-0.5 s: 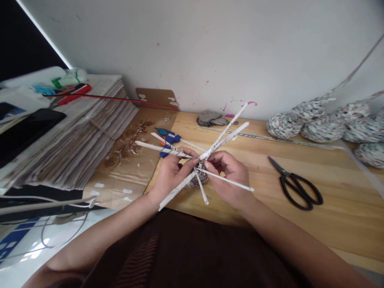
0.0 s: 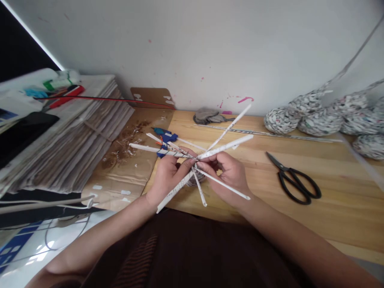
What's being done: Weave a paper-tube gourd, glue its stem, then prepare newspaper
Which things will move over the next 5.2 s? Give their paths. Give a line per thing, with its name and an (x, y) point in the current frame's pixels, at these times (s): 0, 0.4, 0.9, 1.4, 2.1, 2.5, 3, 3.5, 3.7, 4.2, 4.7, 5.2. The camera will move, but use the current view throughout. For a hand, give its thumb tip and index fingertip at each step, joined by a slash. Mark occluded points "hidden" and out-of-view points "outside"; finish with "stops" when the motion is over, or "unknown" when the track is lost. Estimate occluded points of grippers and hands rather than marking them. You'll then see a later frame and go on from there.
woven paper-tube gourd with loose spokes: (196, 170) (197, 170) (197, 172) (196, 172) (197, 172) (196, 172) (193, 171) (197, 171) (200, 173) (198, 178) stops
left hand: (196, 158)/(195, 160) (196, 157)/(195, 159) (197, 159)/(197, 161) (197, 161)/(195, 161) (203, 163)/(187, 160) (200, 164)/(194, 155) (194, 168)/(191, 167) (191, 162)/(189, 164) (193, 164)/(192, 165) stops
right hand: (199, 164)/(202, 165) (205, 163)/(207, 162) (202, 162)/(204, 162) (200, 164)/(199, 161) (200, 162)/(208, 153) (200, 166)/(205, 164) (199, 163)/(204, 165) (203, 163)/(201, 162) (202, 160)/(208, 154) (204, 162)/(210, 165) (208, 164)/(215, 160) (210, 182)/(201, 173)

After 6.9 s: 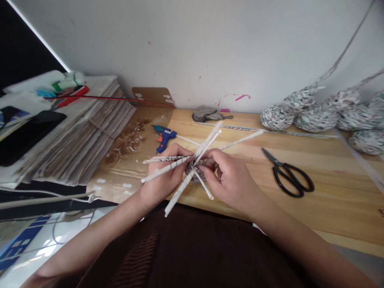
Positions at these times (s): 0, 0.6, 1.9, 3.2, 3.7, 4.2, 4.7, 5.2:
left hand: (190, 157)/(191, 159) (191, 155)/(191, 160) (196, 159)/(196, 158) (194, 165)/(201, 160) (194, 161)/(199, 165) (196, 163)/(191, 162) (197, 163)/(196, 161) (197, 163)/(191, 168)
right hand: (203, 169)/(199, 163) (200, 177)/(199, 170) (208, 172)/(202, 169) (206, 173)/(197, 169) (212, 167)/(203, 167) (210, 171)/(202, 170) (209, 172)/(200, 171) (209, 174)/(203, 171)

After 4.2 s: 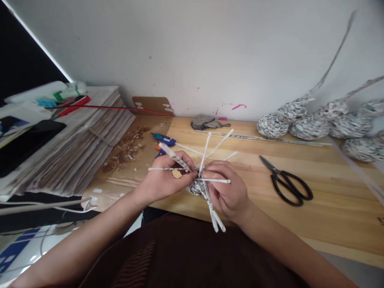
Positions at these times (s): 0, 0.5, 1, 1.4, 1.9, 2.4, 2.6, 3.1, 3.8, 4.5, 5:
left hand: (196, 173)/(191, 171) (197, 172)/(196, 170) (196, 172)/(190, 177) (197, 173)/(190, 178) (199, 174)/(194, 177) (200, 175)/(202, 173) (200, 176)/(203, 177) (197, 176)/(202, 176) (195, 176)/(198, 173) (193, 176)/(200, 174) (194, 178)/(199, 177)
right hand: (210, 180)/(201, 179) (209, 181)/(199, 181) (208, 183)/(203, 181) (207, 178)/(209, 176) (210, 180)/(207, 174) (212, 177)/(209, 176) (211, 175)/(208, 177) (212, 180)/(211, 176) (207, 183)/(211, 177) (209, 183)/(207, 180) (208, 178)/(205, 178)

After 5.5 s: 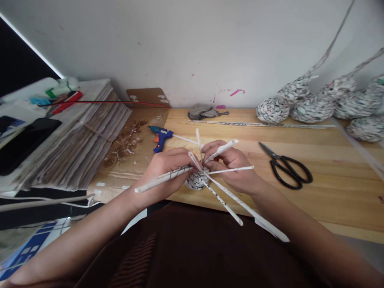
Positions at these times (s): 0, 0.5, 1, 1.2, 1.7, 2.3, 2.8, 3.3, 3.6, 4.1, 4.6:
woven paper-tube gourd with loose spokes: (197, 178) (204, 181) (208, 185) (209, 186) (210, 188) (210, 188) (206, 182) (205, 184) (204, 182) (201, 176) (199, 177)
left hand: (194, 168)/(202, 172) (201, 174)/(201, 169) (202, 174)/(205, 173) (204, 174)/(205, 175) (202, 188)/(211, 185) (204, 190)/(212, 188) (194, 179)/(204, 177) (199, 172)/(205, 172) (194, 167)/(201, 167) (193, 158)/(197, 159) (190, 159)/(196, 159)
right hand: (205, 163)/(205, 163) (207, 168)/(207, 169) (203, 173)/(204, 165) (201, 174)/(202, 157) (203, 172)/(205, 170) (207, 170)/(212, 173) (216, 178)/(216, 176) (213, 178)/(211, 174) (208, 176)/(203, 170) (205, 156)/(210, 161) (207, 164)/(203, 161)

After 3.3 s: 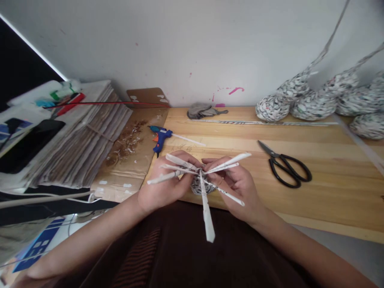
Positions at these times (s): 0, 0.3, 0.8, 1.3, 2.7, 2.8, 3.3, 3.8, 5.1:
woven paper-tube gourd with loose spokes: (201, 182) (199, 180) (197, 174) (195, 175) (193, 170) (192, 171) (195, 173) stops
left hand: (195, 170)/(200, 170) (190, 165)/(197, 166) (190, 157)/(194, 157) (187, 157)/(192, 158) (186, 156)/(192, 154) (187, 156)/(193, 154) (189, 161)/(193, 161) (191, 161)/(198, 160) (191, 164)/(196, 163)
right hand: (208, 176)/(206, 172) (203, 175)/(198, 168) (201, 155)/(206, 159) (203, 162)/(199, 159) (199, 162)/(198, 161) (199, 164)/(199, 163) (204, 163)/(203, 163) (206, 162)/(207, 163) (205, 171)/(203, 168)

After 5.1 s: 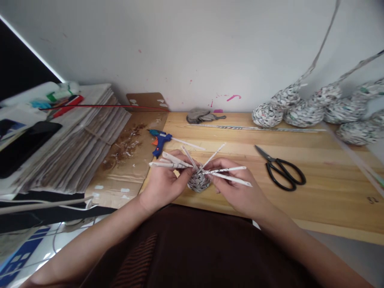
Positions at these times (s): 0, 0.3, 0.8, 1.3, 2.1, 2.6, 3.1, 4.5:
right hand: (207, 175)/(204, 172) (208, 174)/(203, 172) (209, 173)/(204, 171) (216, 167)/(205, 170) (218, 165)/(206, 169) (212, 169)/(206, 170) (214, 169)/(205, 171) (218, 165)/(213, 158)

